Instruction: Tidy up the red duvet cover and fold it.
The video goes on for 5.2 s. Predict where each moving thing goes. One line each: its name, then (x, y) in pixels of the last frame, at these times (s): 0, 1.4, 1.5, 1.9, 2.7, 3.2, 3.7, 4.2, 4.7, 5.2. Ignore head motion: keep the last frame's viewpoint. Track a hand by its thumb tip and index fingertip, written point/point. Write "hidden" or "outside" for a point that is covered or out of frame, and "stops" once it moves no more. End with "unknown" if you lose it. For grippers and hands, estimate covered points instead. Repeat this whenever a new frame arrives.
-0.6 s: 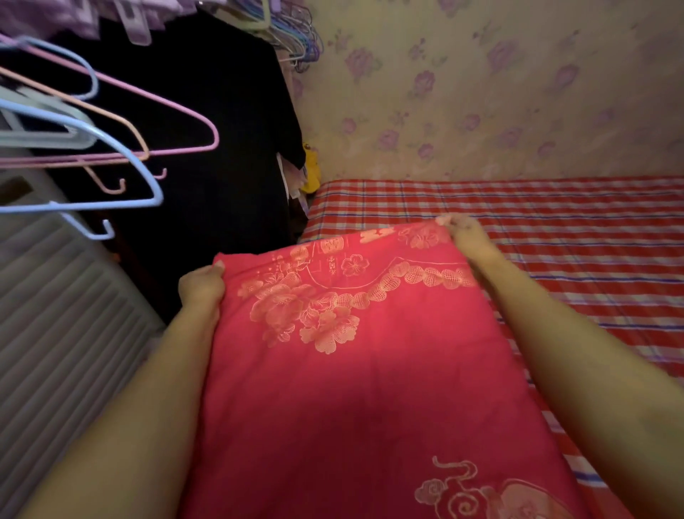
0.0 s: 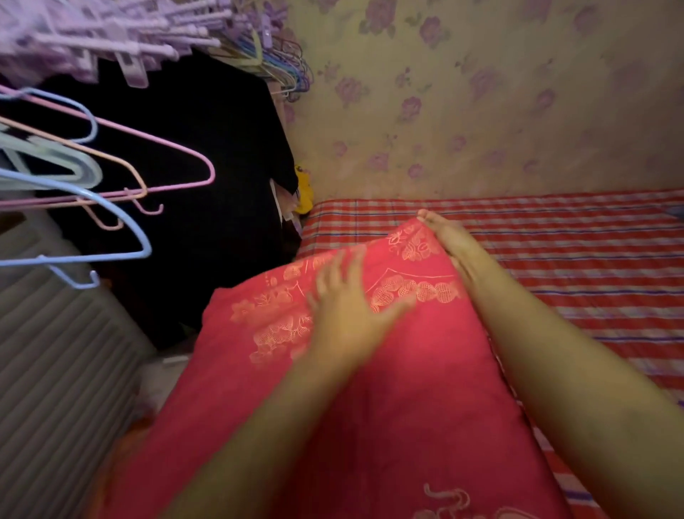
red duvet cover with gold floral pattern: (353, 423) (346, 480) (351, 483) (360, 462) (340, 477) (341, 471) (341, 476) (372, 469) (354, 480) outside
left hand: (408, 296)/(360, 246) (474, 463)/(453, 364) (462, 417)/(443, 349) (271, 316)/(245, 315) (233, 290)/(237, 292) (259, 292)/(235, 323) (227, 304)/(224, 313) (288, 324)/(266, 313) (309, 362)/(286, 326) outside
right hand: (416, 221)/(409, 214) (435, 185)/(431, 190) (389, 215)/(386, 225) (355, 325)/(362, 307) (369, 318)/(368, 307) (368, 324)/(370, 309) (364, 325)/(363, 310) (383, 321)/(389, 306) (352, 349)/(347, 322) outside

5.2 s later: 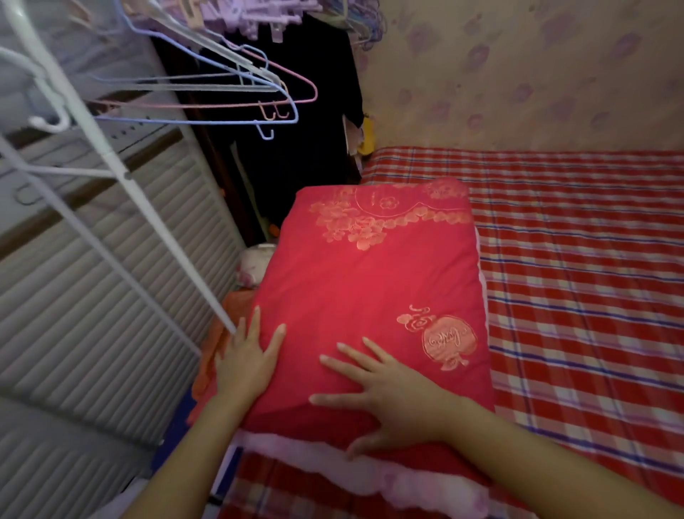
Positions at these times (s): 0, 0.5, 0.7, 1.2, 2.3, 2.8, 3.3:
red duvet cover with gold floral pattern: (369, 300) (381, 318) (369, 315) (358, 312) (336, 322) (345, 335) (343, 329)
left hand: (285, 328)/(257, 307) (230, 402)/(213, 407) (225, 403)/(226, 416) (200, 378)/(219, 389) (207, 402)/(197, 423) (223, 356)/(203, 328) (378, 460)/(368, 358)
right hand: (347, 451)/(315, 395) (451, 463)/(451, 422) (427, 471)/(435, 426) (389, 454)/(390, 424) (452, 458)/(441, 443) (462, 495)/(451, 489) (410, 357)/(403, 330)

